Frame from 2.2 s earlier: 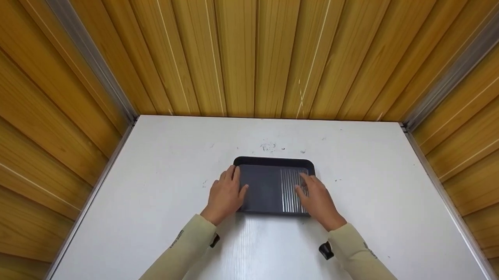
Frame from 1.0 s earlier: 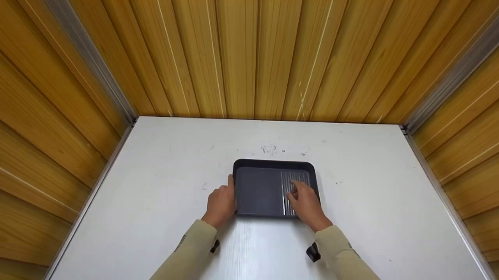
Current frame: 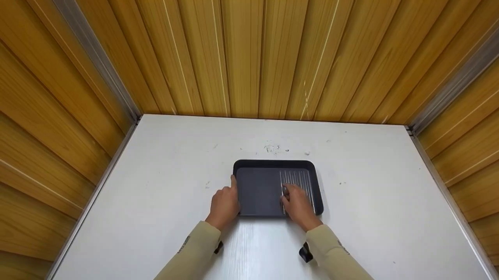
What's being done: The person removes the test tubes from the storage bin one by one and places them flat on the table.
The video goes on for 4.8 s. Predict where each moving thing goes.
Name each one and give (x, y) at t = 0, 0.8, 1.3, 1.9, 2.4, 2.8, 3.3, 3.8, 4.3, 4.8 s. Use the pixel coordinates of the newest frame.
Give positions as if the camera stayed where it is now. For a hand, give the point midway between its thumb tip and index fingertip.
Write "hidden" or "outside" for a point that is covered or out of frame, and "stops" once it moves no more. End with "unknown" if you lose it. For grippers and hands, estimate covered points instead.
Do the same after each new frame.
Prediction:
clear glass test tube: (282, 193) (278, 191) (278, 190) (283, 189) (291, 186) (303, 185) (313, 185) (319, 186) (322, 188) (325, 190)
right hand: (286, 193) (282, 191) (281, 190) (288, 188) (297, 182) (308, 180) (317, 181) (324, 183) (328, 186) (330, 188)

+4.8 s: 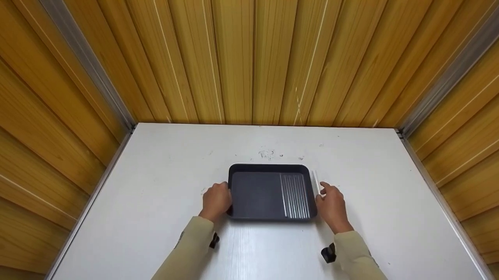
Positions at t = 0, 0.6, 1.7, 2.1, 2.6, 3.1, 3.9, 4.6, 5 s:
right hand: (324, 191) (323, 195) (323, 197) (322, 196) (323, 192) (317, 188) (308, 189) (299, 193) (295, 195)

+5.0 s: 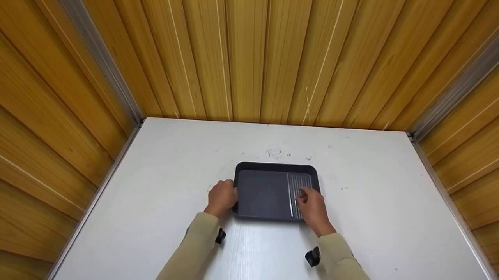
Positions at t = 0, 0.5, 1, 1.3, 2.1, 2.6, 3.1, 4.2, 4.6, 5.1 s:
clear glass test tube: (290, 194) (290, 194) (290, 194) (290, 195) (283, 194) (283, 193) (289, 190) (317, 190) (325, 192) (331, 195)
right hand: (302, 195) (299, 197) (295, 197) (293, 197) (287, 199) (287, 198) (295, 194) (321, 195) (331, 198) (337, 201)

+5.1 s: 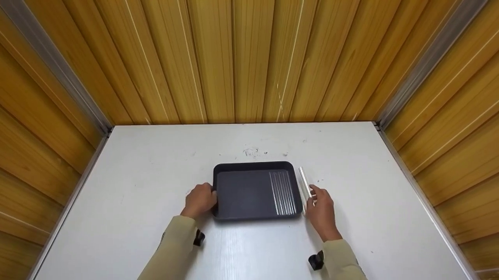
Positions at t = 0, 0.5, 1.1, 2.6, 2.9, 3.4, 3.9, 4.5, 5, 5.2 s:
right hand: (314, 193) (316, 192) (316, 195) (312, 191) (309, 189) (304, 187) (297, 187) (290, 189) (284, 192) (281, 195)

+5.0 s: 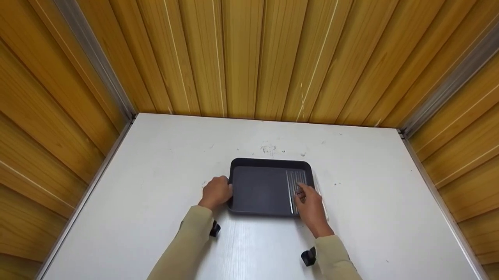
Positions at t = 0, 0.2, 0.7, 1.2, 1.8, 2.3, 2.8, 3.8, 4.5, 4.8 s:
clear glass test tube: (289, 192) (289, 192) (289, 192) (289, 192) (283, 191) (281, 191) (284, 189) (303, 188) (312, 187) (316, 189)
right hand: (300, 192) (297, 194) (294, 197) (292, 196) (288, 198) (288, 199) (291, 196) (309, 194) (318, 194) (321, 196)

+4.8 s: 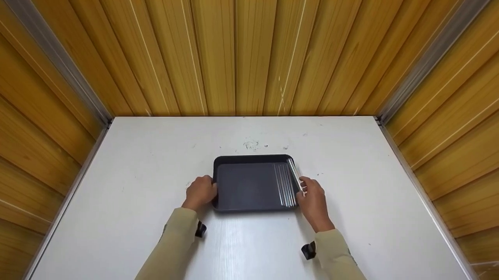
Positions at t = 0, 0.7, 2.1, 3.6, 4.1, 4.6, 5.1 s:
clear glass test tube: (299, 180) (308, 182) (309, 186) stops
right hand: (304, 187) (314, 187) (315, 190) (290, 183) (283, 187) (280, 188) (277, 189)

